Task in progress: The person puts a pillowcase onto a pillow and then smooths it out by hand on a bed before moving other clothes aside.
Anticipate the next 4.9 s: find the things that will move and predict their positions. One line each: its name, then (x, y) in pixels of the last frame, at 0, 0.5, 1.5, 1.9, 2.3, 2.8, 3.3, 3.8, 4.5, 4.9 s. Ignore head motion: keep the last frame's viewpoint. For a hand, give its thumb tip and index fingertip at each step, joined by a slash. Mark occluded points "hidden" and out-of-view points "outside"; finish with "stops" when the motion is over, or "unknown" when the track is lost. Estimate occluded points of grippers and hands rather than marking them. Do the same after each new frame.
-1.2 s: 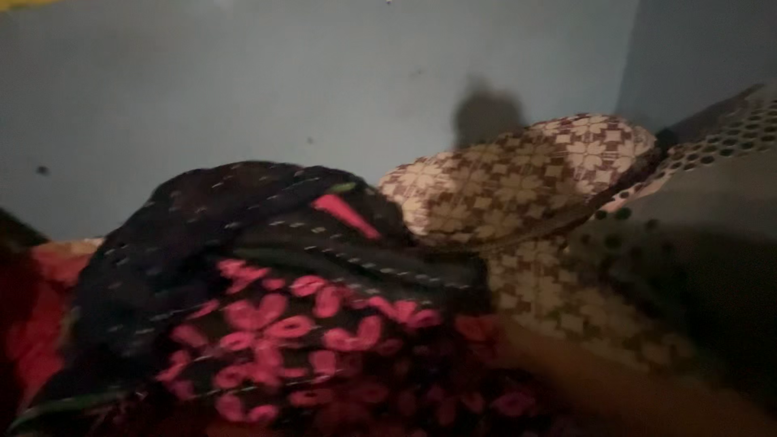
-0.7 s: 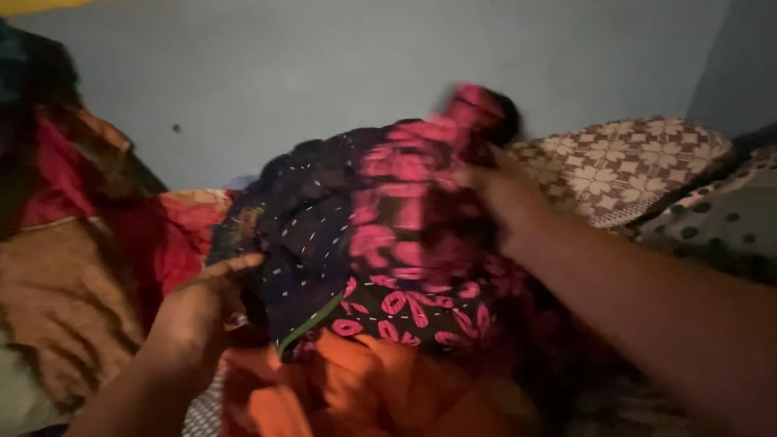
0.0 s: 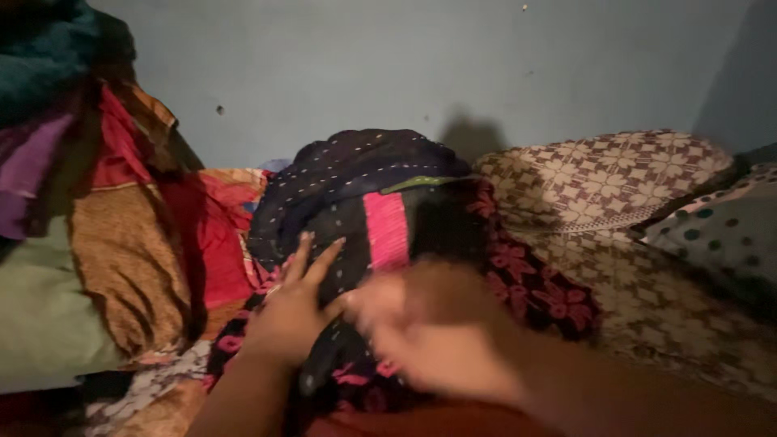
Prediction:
black quilt with pink flowers: (382, 255) (403, 233) stops
pale pink patterned pillow: hidden hidden outside outside outside outside outside (759, 135) (756, 105) (764, 73)
left hand: (356, 299)/(345, 231) (352, 302)/(330, 252) outside/(774, 393) outside outside outside outside (733, 77)/(656, 56) outside/(732, 30) outside/(737, 58)
right hand: (389, 326)/(380, 288) (395, 315)/(400, 258) outside unknown

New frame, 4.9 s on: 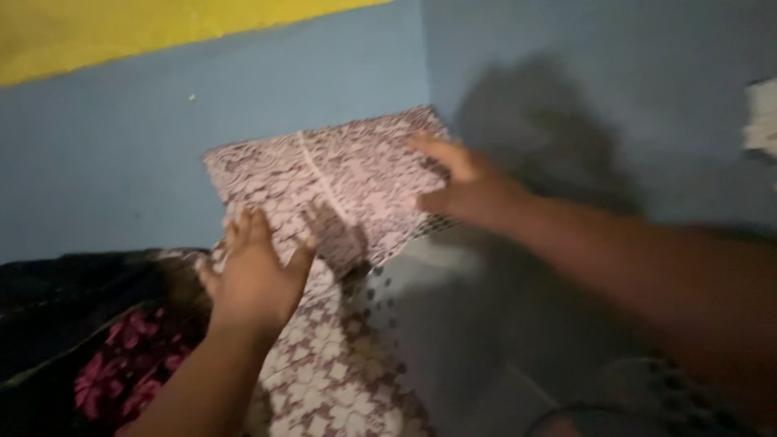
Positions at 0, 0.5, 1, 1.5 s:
left hand: (307, 246)/(250, 206) (330, 291)/(260, 237) outside/(110, 373) outside
right hand: (415, 204)/(411, 140) (407, 239)/(404, 162) (185, 433)/(188, 307) outside

